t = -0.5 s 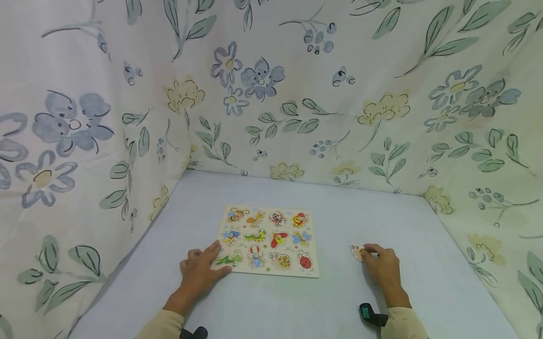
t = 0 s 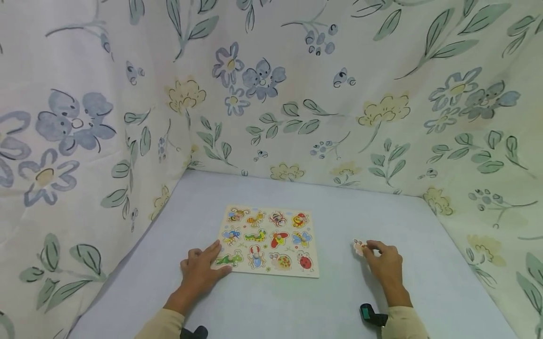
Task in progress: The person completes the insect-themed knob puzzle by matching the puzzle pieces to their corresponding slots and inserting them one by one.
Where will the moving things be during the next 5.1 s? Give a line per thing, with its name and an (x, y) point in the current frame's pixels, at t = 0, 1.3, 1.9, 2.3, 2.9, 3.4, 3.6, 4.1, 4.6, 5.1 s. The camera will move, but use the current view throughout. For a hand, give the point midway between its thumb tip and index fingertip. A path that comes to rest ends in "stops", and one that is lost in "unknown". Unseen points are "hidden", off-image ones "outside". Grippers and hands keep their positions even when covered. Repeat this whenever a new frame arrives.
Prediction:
snail puzzle piece: (361, 248) (325, 234) (305, 237) (291, 243) (280, 251) (277, 258) stops
right hand: (368, 248) (328, 235) (306, 237) (293, 241) (282, 251) (279, 258) (279, 259) (278, 260) (278, 260) (284, 255)

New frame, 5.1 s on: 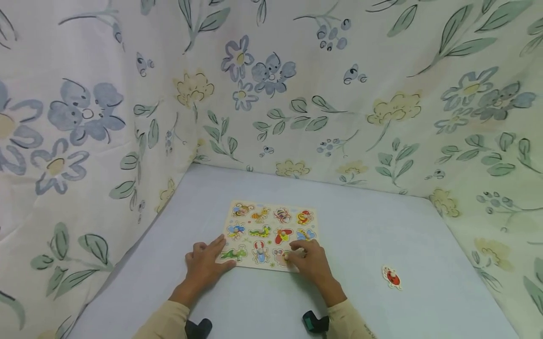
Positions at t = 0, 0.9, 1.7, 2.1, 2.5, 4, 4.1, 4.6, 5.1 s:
red ladybug puzzle piece: (391, 276) (391, 276) (391, 276) (391, 276) (393, 275) (390, 263) (388, 262) (377, 257) (364, 254)
right hand: (289, 252) (351, 250) (392, 262) (400, 268) (395, 272) (393, 262) (391, 261) (380, 256) (366, 252)

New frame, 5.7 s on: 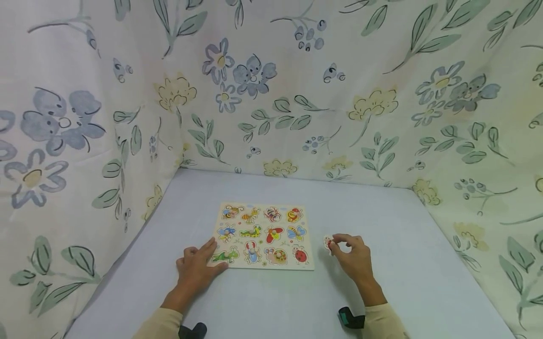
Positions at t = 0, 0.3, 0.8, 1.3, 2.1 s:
red ladybug puzzle piece: (330, 244) (322, 244) (308, 247) (299, 254) (299, 255)
right hand: (333, 243) (323, 242) (308, 246) (300, 251) (299, 253)

